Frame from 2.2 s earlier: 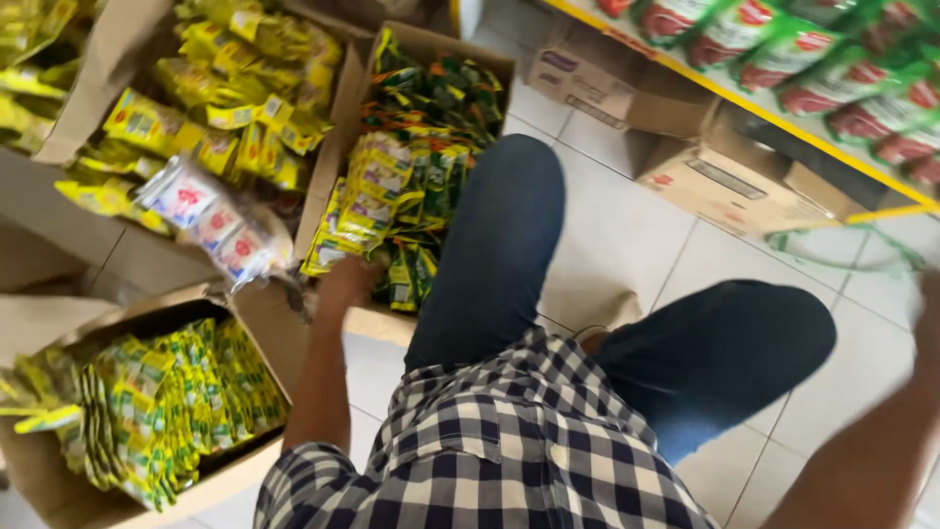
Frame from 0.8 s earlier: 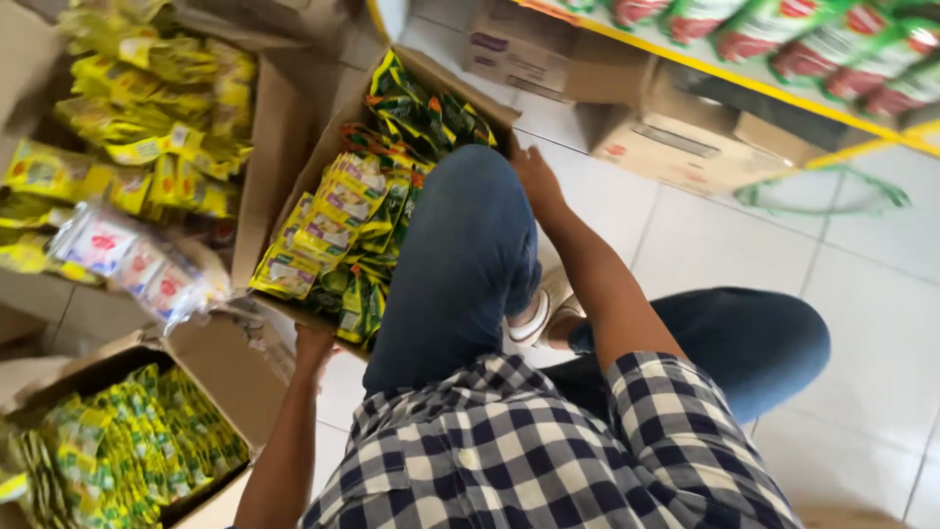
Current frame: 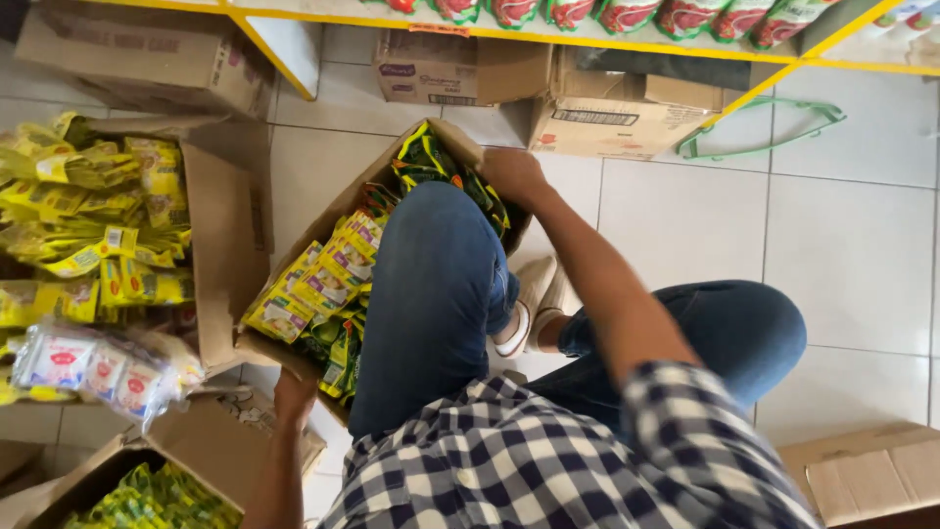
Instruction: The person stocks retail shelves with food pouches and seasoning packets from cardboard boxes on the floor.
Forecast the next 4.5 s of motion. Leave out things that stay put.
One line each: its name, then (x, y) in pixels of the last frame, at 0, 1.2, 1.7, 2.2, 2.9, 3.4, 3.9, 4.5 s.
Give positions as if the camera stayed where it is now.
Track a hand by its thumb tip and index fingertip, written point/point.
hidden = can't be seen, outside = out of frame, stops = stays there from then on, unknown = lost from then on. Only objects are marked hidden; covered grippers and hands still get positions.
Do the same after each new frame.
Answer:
cardboard box of green pouches: (374, 264) (456, 170) (431, 156) stops
bunch of yellow Knorr seasoning packets: (338, 267) (338, 267) (338, 267) (338, 267) (338, 267) (418, 136) (405, 161) (466, 120)
smaller bunch of yellow seasoning packets: (284, 301) (284, 301) (284, 301) (284, 301) (284, 301) (284, 301) (373, 90) (379, 126)
left hand: (315, 368)/(296, 363) (317, 160)/(303, 135) (272, 234)/(277, 233) (260, 244)/(265, 244) (256, 190)/(258, 195) (199, 198)/(202, 207) (387, 64)/(388, 63) (385, 152)/(367, 103)
right hand: (481, 185)/(493, 182) (585, 200)/(589, 210) (690, 105)/(686, 93) (544, 48)/(552, 42) (481, 170)/(474, 147) (424, 145)/(425, 96) (434, 164)/(429, 146) (465, 131)/(468, 112)

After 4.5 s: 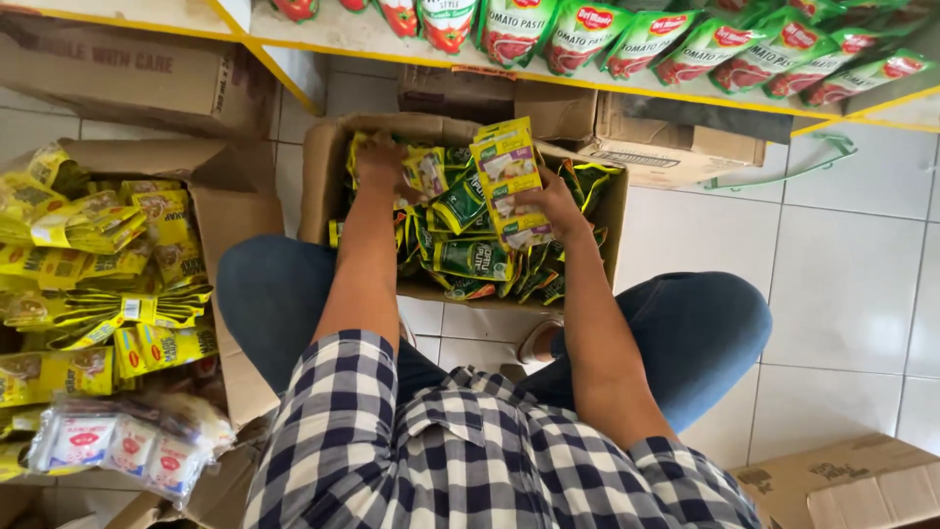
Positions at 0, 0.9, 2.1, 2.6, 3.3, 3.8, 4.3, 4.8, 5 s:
bunch of yellow Knorr seasoning packets: (511, 184) (458, 145) (43, 318) stops
green Datu Puti pouch: hidden hidden (468, 210) (461, 189) (657, 109) outside outside outside outside
left hand: (415, 203)/(396, 148) (402, 152)/(388, 128) (34, 203)/(59, 214) (449, 135)/(442, 157) (586, 140)/(585, 126) outside outside outside outside
right hand: (513, 201)/(515, 176) (475, 135)/(455, 135) (479, 216)/(486, 228) (480, 204)/(482, 183) (667, 153)/(671, 144) outside outside outside outside

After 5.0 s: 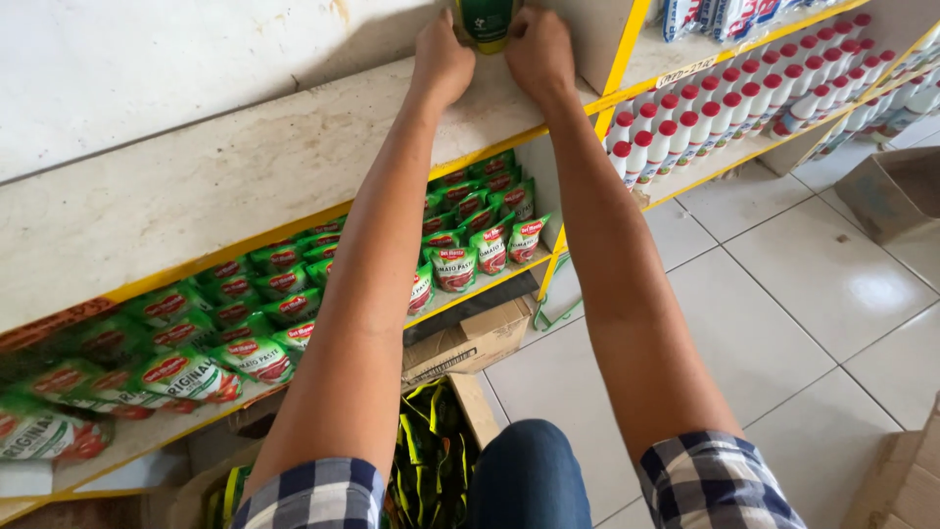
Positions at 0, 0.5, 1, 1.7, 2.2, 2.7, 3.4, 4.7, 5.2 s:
green Datu Puti pouch: (485, 18) hidden hidden hidden hidden hidden outside stops
green Datu Puti pouch: hidden hidden (333, 441) (333, 448) (331, 449) (332, 448) (511, 132) hidden hidden
left hand: (457, 49)/(451, 10) (367, 386)/(362, 381) (315, 477)/(313, 475) (310, 472)/(305, 476) (299, 479)/(297, 482) (344, 463)/(339, 445) (471, 179)/(462, 177) unknown
right hand: (520, 36)/(513, 28) (387, 391)/(382, 388) (377, 449)/(384, 442) (365, 437)/(380, 434) (364, 435)/(367, 425) (307, 446)/(292, 434) (545, 162)/(539, 166) (549, 133)/(558, 149) (395, 426)/(392, 421)

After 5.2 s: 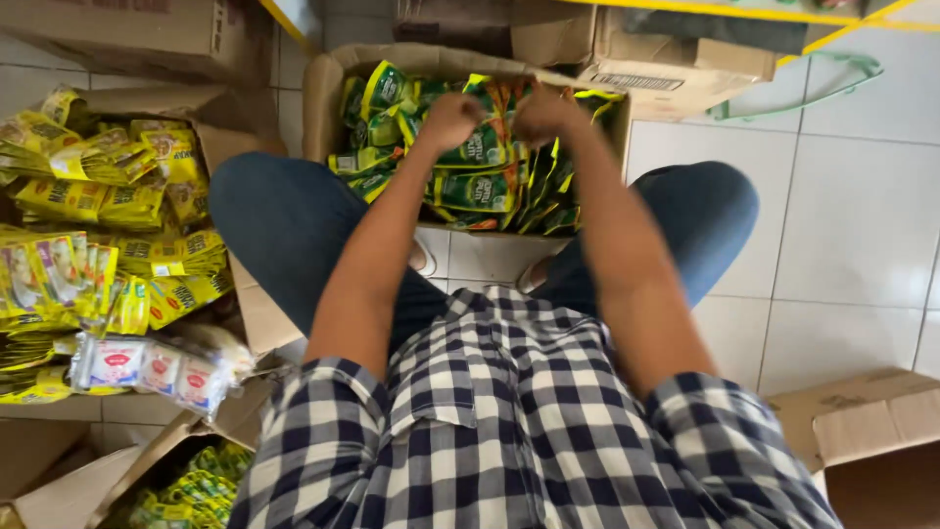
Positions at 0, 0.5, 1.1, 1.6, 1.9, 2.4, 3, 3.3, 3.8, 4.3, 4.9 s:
green Datu Puti pouch: (477, 144) (463, 142) (478, 121) (664, 3) outside outside outside outside hidden hidden hidden
green Datu Puti pouch: (473, 191) (473, 191) (473, 191) (473, 191) (473, 191) hidden hidden hidden hidden (518, 168) (513, 171)
left hand: (480, 115)/(475, 114) (443, 145)/(447, 128) (453, 127)/(455, 130) (579, 44)/(578, 40) outside outside outside outside outside (499, 148)/(495, 149) (492, 167)/(492, 164)
right hand: (531, 137)/(529, 132) (489, 153)/(490, 157) (523, 88)/(519, 91) (645, 42)/(645, 33) outside outside outside outside outside (534, 173)/(545, 170) (530, 173)/(547, 173)

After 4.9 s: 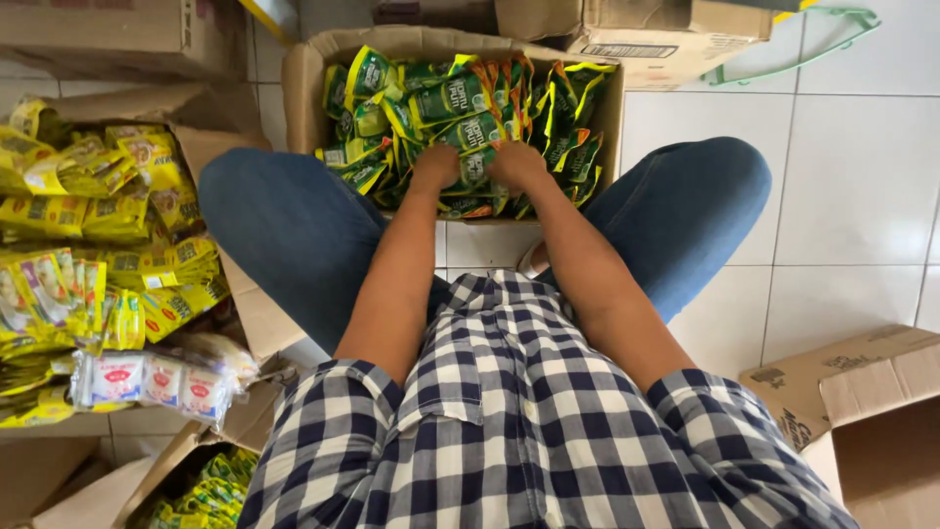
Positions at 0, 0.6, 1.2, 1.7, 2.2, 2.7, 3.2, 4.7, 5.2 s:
green Datu Puti pouch: (476, 166) (519, 98) outside outside outside outside outside stops
green Datu Puti pouch: (473, 134) hidden hidden hidden hidden hidden hidden (486, 109) (469, 95)
left hand: (454, 163)/(454, 160) (484, 126)/(496, 114) outside outside outside outside outside (456, 114)/(454, 115) (452, 118)/(449, 114)
right hand: (489, 172)/(507, 170) (561, 80)/(566, 92) outside outside outside outside outside (504, 112)/(517, 112) (484, 108)/(492, 109)

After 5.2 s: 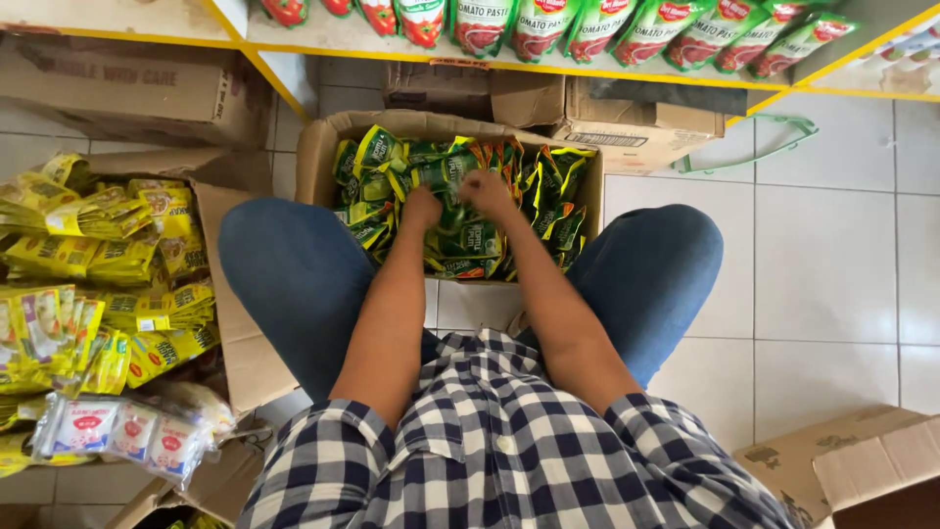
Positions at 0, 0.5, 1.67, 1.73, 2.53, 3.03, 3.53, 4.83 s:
green Datu Puti pouch: (448, 179) (554, 137) outside outside hidden hidden hidden hidden
green Datu Puti pouch: (473, 238) (473, 238) (473, 238) (473, 238) (473, 238) (473, 238) (482, 230) (554, 106)
left hand: (434, 198)/(433, 194) (519, 161)/(523, 152) outside outside unknown
right hand: (459, 190)/(466, 191) (611, 92)/(617, 102) outside outside outside (513, 189)/(518, 184) (498, 237)/(512, 233) (586, 148)/(580, 143)

